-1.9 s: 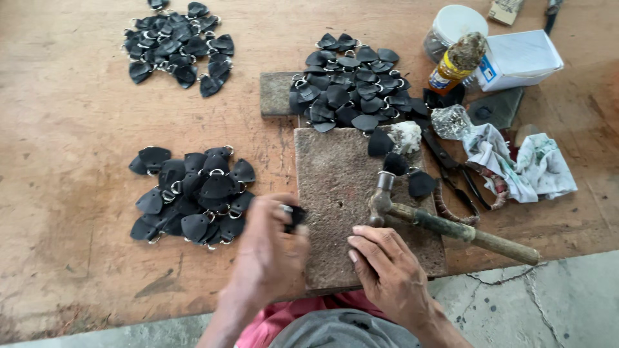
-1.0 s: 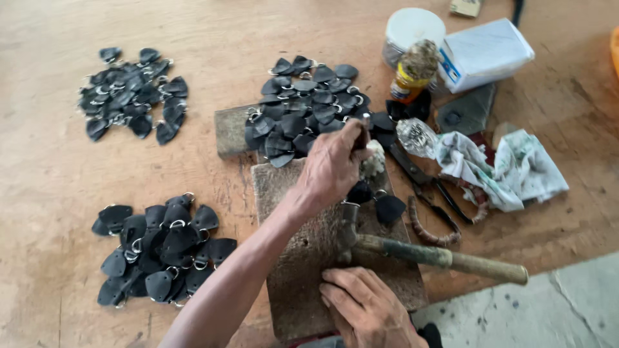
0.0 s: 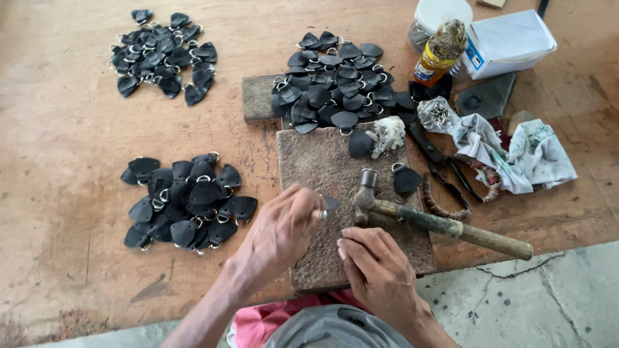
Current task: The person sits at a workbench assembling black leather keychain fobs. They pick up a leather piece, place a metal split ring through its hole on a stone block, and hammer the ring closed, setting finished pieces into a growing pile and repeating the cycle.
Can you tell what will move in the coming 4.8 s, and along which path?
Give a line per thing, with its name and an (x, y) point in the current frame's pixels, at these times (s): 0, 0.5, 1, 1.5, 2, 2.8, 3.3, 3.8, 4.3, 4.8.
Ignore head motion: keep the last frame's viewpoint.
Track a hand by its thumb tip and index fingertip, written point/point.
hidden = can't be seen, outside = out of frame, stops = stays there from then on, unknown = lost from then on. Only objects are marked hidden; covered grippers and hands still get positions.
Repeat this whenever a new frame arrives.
ball-peen hammer: (430, 222) (430, 222) (435, 223) (437, 221) (440, 218) (605, 226) (418, 233) (456, 232) (474, 237) (612, 237)
metal hole punch: (320, 214) (257, 219) (301, 206) (308, 207) (317, 217) (331, 213) (323, 203) (330, 199) (337, 206) (345, 211)
black leather fob with ring: (329, 203) (321, 230) (330, 231) stops
left hand: (320, 211)/(312, 210) (285, 234)/(273, 223) (316, 225)/(310, 214) (320, 223)/(313, 215) (326, 226)/(318, 222) (322, 225)/(325, 223) (331, 219)/(320, 217) (348, 215)/(341, 211) (351, 219)/(342, 214) (352, 222)/(342, 220)
right hand: (341, 251)/(341, 241) (338, 241)/(333, 217) (372, 222)/(365, 198) (398, 221)/(399, 190) (407, 205)/(414, 195) outside/(572, 219) (397, 237)/(392, 216) (432, 236)/(422, 203) (445, 241)/(435, 192) outside

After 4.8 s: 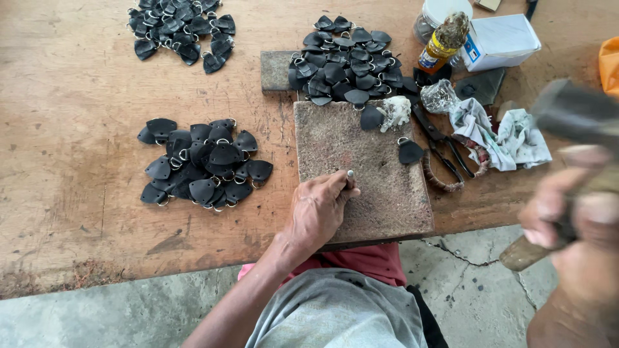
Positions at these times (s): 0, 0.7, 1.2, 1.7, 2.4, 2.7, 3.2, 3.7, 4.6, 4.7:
ball-peen hammer: (575, 198) (431, 172) (415, 160) (415, 160) (415, 160) (415, 160) (415, 160) (415, 160) (414, 158) (430, 160)
metal hole punch: (350, 180) (312, 161) (263, 176) (262, 182) (266, 178) (319, 168) (318, 168) (322, 170) (333, 180) (333, 179)
left hand: (356, 189)/(346, 187) (331, 171)/(325, 173) (276, 184)/(276, 178) (277, 188)/(274, 185) (282, 185)/(280, 186) (330, 188)/(325, 181) (332, 187)/(324, 182) (333, 190)/(325, 184) (332, 191)/(329, 188) (334, 192)/(329, 190)
right hand: (586, 213)/(584, 188) (389, 166)/(388, 133) (345, 201)/(325, 190) (365, 215)/(338, 203) (345, 226)/(340, 204) (346, 229)/(331, 210) (348, 229)/(333, 208) (368, 213)/(353, 213) (397, 162)/(404, 160) (417, 164)/(418, 167)

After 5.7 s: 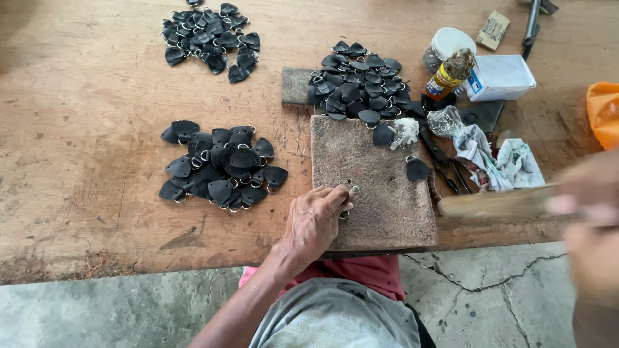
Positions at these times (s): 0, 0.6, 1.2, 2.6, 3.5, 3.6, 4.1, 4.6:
ball-peen hammer: (561, 200) (424, 209) (426, 208) stops
metal hole punch: (352, 192) (348, 196) (315, 180) (253, 163) (289, 181) (289, 179) (307, 177) (333, 178)
black leather fob with ring: hidden hidden (339, 200) (266, 167) hidden hidden hidden (259, 188)
black leather fob with ring: (417, 170) (417, 170) (417, 170) (418, 168) (343, 190) (342, 190) (349, 193) (355, 191)
left hand: (349, 201)/(348, 197) (347, 203)/(348, 198) (328, 192)/(328, 188) (271, 180)/(254, 155) (305, 190)/(299, 186) (305, 191)/(299, 186) (321, 186)/(318, 181) (342, 194)/(335, 188)
right hand: (579, 194)/(552, 209) (425, 213)/(428, 197) (393, 206)/(387, 177) (409, 175)/(415, 156) (345, 207)/(338, 181) (347, 210)/(337, 187) (345, 211)/(333, 185) (383, 212)/(397, 181)

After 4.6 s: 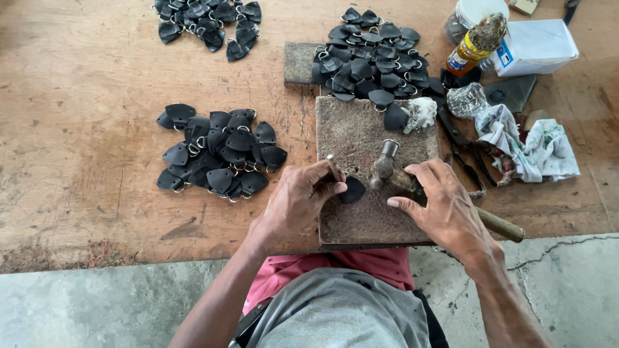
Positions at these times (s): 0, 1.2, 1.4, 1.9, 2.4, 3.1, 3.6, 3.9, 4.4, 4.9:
ball-peen hammer: (441, 201) (537, 213) (612, 242) (419, 192) (417, 204) (478, 217) outside (445, 214) (444, 173) (437, 169)
metal hole punch: (336, 169) (354, 182) (357, 182) (327, 162) (339, 173) (357, 178) (373, 184) (372, 186) (304, 176) (305, 184)
black leather fob with ring: (351, 189) (351, 189) (351, 189) (351, 189) (351, 189) (351, 189) (351, 189) (351, 189) (351, 189) (362, 178)
left hand: (345, 186)/(338, 180) (348, 192)/(352, 187) (343, 193)/(351, 186) (342, 174)/(331, 171) (354, 185)/(351, 178) (363, 189)/(357, 184) (366, 190)/(368, 184) (366, 193)/(369, 187) (320, 185)/(309, 186) (322, 193)/(313, 192)
right hand: (391, 204)/(408, 170) (535, 217)/(519, 197) outside (405, 166)/(397, 170) (403, 179)/(390, 179) (470, 202)/(456, 193) outside (419, 220)/(426, 210) (400, 162)/(396, 134) (360, 201)/(361, 165)

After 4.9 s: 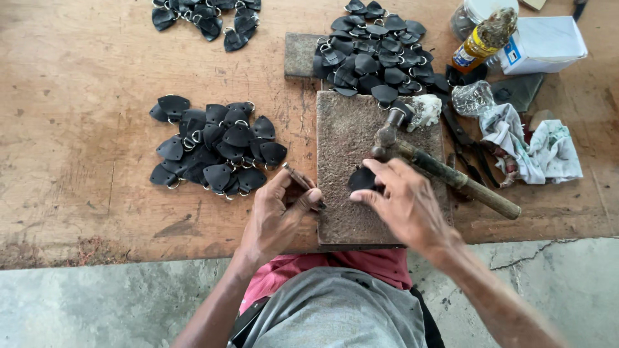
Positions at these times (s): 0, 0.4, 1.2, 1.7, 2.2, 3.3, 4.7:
ball-peen hammer: (437, 169) (437, 169) (437, 169) (437, 169) (437, 169) (505, 172) (472, 195)
metal hole punch: (302, 183) (306, 184) (341, 155) (344, 158) (353, 166) (364, 173) (321, 153)
black leather fob with ring: (362, 180) (354, 189) (356, 186) (355, 187) (356, 188) (356, 188) (352, 171)
left hand: (319, 193)/(310, 192) (322, 193)/(315, 190) (353, 173)/(344, 168) (355, 176)/(345, 170) (359, 183)/(351, 177) (357, 181)/(359, 177) (324, 153)/(333, 154)
right hand: (358, 200)/(360, 164) (366, 225)/(364, 203) (366, 230)/(349, 204) (368, 230)/(350, 203) (398, 206)/(383, 197) (490, 172)/(477, 164) (430, 188)/(427, 154)

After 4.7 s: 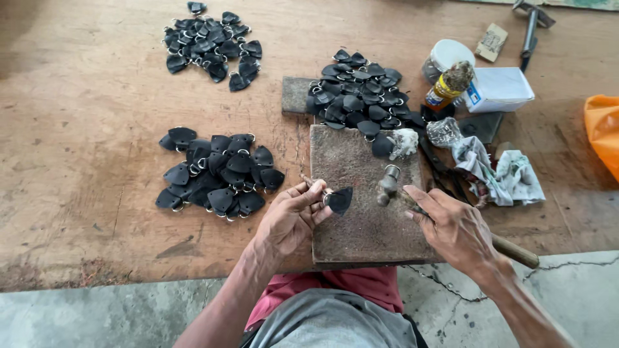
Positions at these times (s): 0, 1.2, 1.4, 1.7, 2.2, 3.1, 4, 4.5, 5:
ball-peen hammer: (447, 220) (442, 215) (434, 214) (428, 212) stops
metal hole punch: (310, 184) (347, 206) (345, 213) (340, 212) (318, 215) (248, 192) (358, 69) (351, 73) (374, 120)
black leather fob with ring: (339, 200) (349, 226) (346, 227) (342, 227) (342, 227) (261, 188) hidden hidden hidden
bunch of black leather fobs: (360, 74) (360, 74) (360, 74) (360, 74) (360, 74) (360, 74) (366, 94) (364, 98) (378, 112)
left hand: (314, 184)/(322, 185) (348, 217)/(345, 208) (345, 224)/(351, 210) (347, 223)/(344, 218) (329, 228)/(323, 214) (258, 213)/(247, 185) (365, 90)/(351, 71) (363, 108)/(353, 83) (371, 142)/(358, 131)
right hand: (411, 215)/(406, 185) (407, 209)/(403, 173) (397, 207)/(394, 174) (357, 263)/(351, 234) (351, 265)/(353, 237) (360, 267)/(353, 255) (361, 82)/(372, 71) (361, 116)/(351, 102) (414, 165)/(417, 127)

